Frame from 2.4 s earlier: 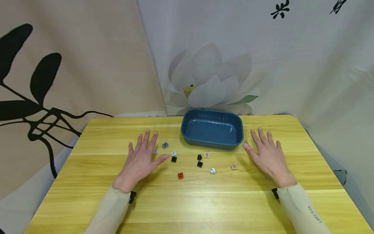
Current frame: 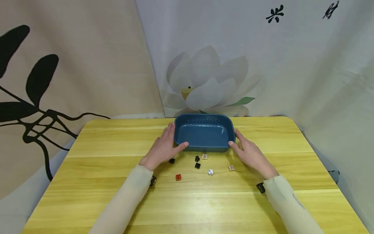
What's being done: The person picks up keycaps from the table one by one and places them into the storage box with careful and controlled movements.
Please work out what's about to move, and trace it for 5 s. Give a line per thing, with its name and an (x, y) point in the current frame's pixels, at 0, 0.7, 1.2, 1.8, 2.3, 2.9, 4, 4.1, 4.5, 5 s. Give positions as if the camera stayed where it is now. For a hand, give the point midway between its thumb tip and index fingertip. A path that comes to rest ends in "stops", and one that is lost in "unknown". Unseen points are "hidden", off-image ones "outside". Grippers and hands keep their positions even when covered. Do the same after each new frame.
peach keycap: (231, 168) (231, 168) (232, 170) (235, 152) (225, 132) (217, 133) (214, 140) stops
right hand: (229, 135) (225, 162) (226, 171) (227, 154) (219, 132) (212, 131) (207, 152) (205, 157) (200, 173) (204, 179)

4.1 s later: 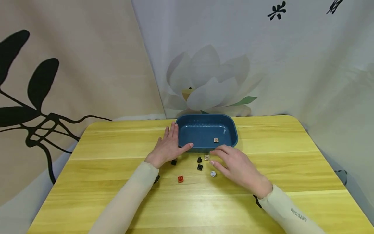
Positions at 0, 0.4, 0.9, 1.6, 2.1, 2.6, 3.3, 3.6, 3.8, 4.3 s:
white keycap: (213, 174) (213, 174) hidden hidden (216, 168) (220, 156) (219, 135) (214, 133) (211, 134) hidden
right hand: (207, 159) (202, 174) (206, 181) (210, 179) (210, 169) (213, 158) (213, 136) (208, 133) (206, 133) (203, 132)

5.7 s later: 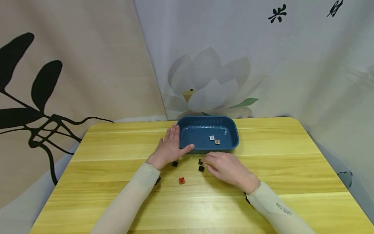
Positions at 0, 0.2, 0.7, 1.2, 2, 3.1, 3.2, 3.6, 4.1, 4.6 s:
peach keycap: hidden hidden hidden (213, 168) (218, 148) (209, 140) (209, 140) (208, 140) hidden hidden
right hand: (200, 163) (200, 163) (205, 166) (210, 169) (212, 152) (205, 140) (204, 140) (204, 138) stops

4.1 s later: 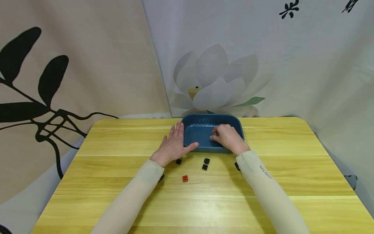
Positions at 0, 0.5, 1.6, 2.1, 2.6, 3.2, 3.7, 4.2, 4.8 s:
black keycap: (207, 161) (207, 161) hidden hidden hidden (215, 169) (218, 169) (221, 164) (224, 155)
right hand: (208, 136) (208, 135) (200, 170) (198, 172) (204, 169) (211, 170) (213, 169) (215, 164) (218, 156)

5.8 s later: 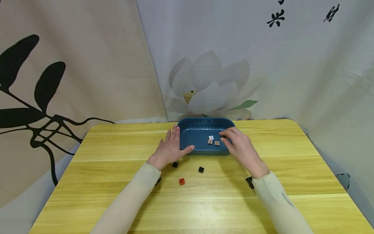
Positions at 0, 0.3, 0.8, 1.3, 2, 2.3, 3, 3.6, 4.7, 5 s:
black keycap: (223, 136) (220, 136) (214, 139) (213, 141) hidden hidden (213, 147) stops
black keycap: (201, 170) (201, 170) (201, 170) (201, 170) (201, 170) (201, 170) (201, 170) (202, 169) (206, 167) (211, 156)
right hand: (216, 138) (213, 138) (207, 140) (206, 142) (206, 148) (201, 158) (189, 181) (192, 178) (201, 169) (204, 158)

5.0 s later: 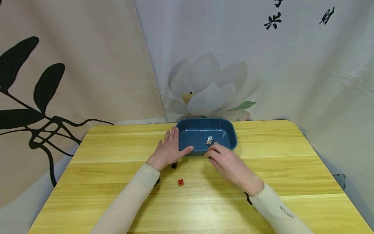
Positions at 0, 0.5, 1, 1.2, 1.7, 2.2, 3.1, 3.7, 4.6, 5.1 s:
black keycap: (209, 157) (213, 143) (211, 135) (209, 134) (207, 141) (201, 148) stops
right hand: (203, 159) (206, 146) (205, 137) (203, 136) (201, 141) (199, 139) (219, 137) (223, 141) (223, 141) unknown

